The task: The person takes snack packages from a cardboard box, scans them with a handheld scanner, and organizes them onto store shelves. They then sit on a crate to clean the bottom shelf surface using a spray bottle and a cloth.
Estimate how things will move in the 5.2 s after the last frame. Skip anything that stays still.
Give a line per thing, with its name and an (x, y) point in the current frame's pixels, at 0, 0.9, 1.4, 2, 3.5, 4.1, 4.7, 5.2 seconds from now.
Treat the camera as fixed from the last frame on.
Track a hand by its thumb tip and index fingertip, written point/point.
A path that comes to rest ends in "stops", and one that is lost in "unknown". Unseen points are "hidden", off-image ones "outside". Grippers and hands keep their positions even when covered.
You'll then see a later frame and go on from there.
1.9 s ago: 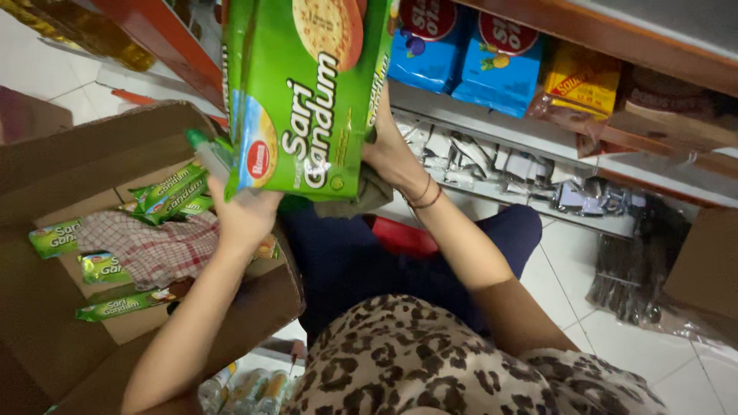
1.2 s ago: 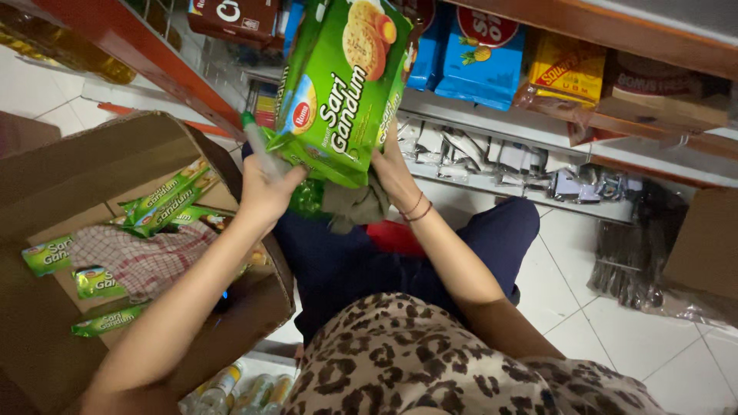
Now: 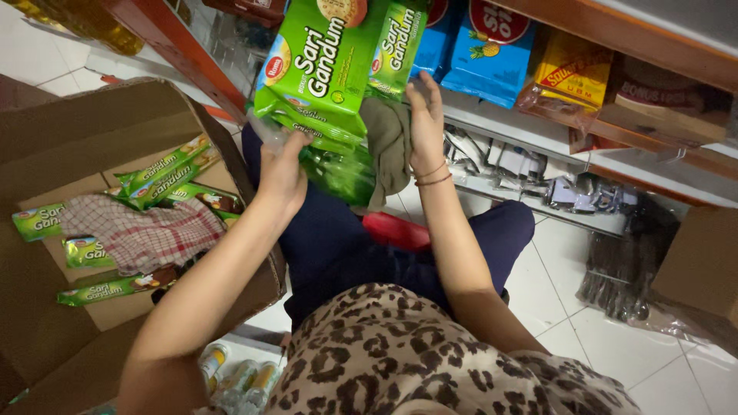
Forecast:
large green Sari Gandum biscuit pack: (323, 52) (328, 46) (331, 59) (382, 86) (338, 45) stops
large green Sari Gandum biscuit pack: (302, 124) (302, 120) (304, 126) (296, 71) (179, 42) outside outside hidden
green spray bottle: (325, 171) (310, 159) (308, 162) (306, 151) (109, 159) (161, 166) (271, 146) (580, 217)
olive green cloth: (389, 144) (378, 174) (377, 175) (402, 207) (290, 116) (248, 74) (421, 172) (583, 231)
left hand: (308, 137)/(301, 122) (311, 128)/(301, 113) (311, 134)/(304, 115) (280, 118)/(278, 95) (60, 139)/(78, 110) (147, 135)/(141, 113) (262, 95)/(283, 57) (665, 174)/(651, 165)
right hand: (411, 91)/(419, 74) (369, 109)/(351, 120) (368, 99)/(354, 113) (401, 148)/(385, 143) (247, 38)/(253, 55) (253, 11)/outside (461, 158)/(450, 123) (576, 249)/(572, 204)

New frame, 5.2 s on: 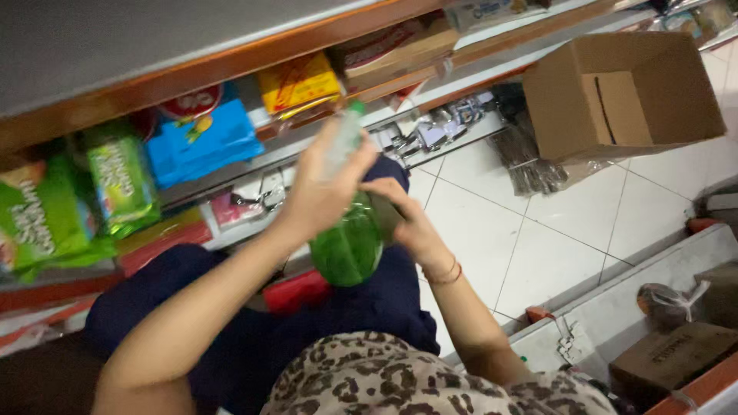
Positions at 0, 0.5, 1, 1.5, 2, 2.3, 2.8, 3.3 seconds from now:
green spray bottle: (346, 225) (413, 229) (430, 215) (438, 210) (427, 212) (408, 234) (405, 154) (393, 152)
olive green cloth: (385, 213) hidden hidden hidden hidden hidden (410, 205) (431, 196)
blue Oreo pack: hidden outside outside (422, 52) (408, 38) (398, 39) stops
left hand: (370, 148)/(366, 140) (508, 200)/(493, 150) (411, 9)/outside (397, 81)/(402, 52) (396, 80)/(379, 50) (467, 200)/(470, 142) (434, 74)/(422, 58) (409, 77)/(397, 54)
right hand: (386, 236)/(366, 195) (426, 241)/(422, 204) (451, 225)/(440, 189) (461, 215)/(448, 185) (447, 216)/(436, 185) (428, 244)/(420, 219) (443, 187)/(427, 181) (456, 183)/(438, 176)

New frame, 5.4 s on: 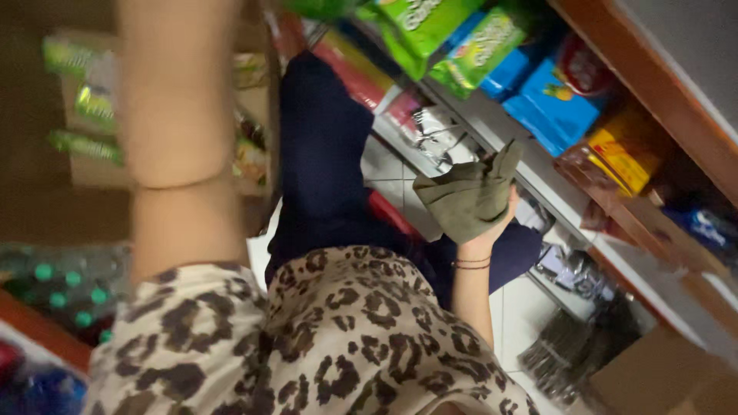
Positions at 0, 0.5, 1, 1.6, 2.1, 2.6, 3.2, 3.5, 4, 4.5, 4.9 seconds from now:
olive green cloth: (470, 196) (436, 181) (398, 158) (450, 200) (482, 196) (526, 235) (676, 226) (673, 130) outside outside (710, 175)
right hand: (514, 189)/(497, 164) (478, 167)/(455, 145) (466, 156)/(432, 124) (462, 222)/(471, 191) (495, 243)/(509, 223) (512, 257)/(509, 239) (651, 257)/(644, 241) outside (695, 293)/(701, 289) (694, 300)/(701, 292) (693, 308)/(697, 300)

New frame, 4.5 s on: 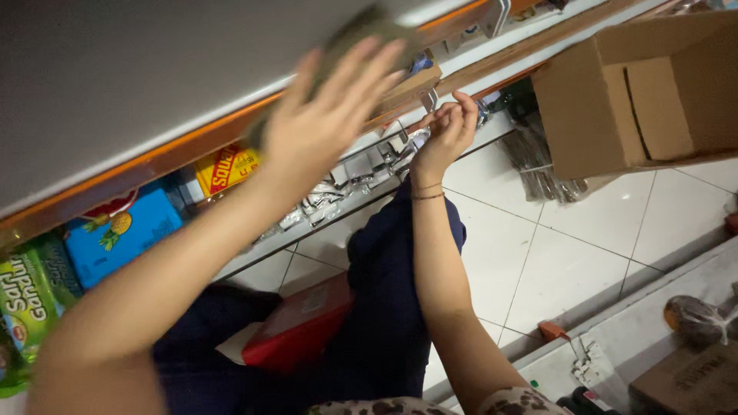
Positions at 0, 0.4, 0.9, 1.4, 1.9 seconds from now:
olive green cloth: (346, 63) (246, 122) (364, 85) (394, 76) (191, 172)
left hand: (351, 103)/(386, 73) (264, 150)/(286, 119) (383, 122)/(397, 88) (410, 105)/(414, 72) (196, 200)/(214, 166)
right hand: (459, 106)/(455, 94) (469, 110)/(463, 101) (458, 105)/(452, 97) (445, 97)/(438, 92) (437, 106)/(434, 101)

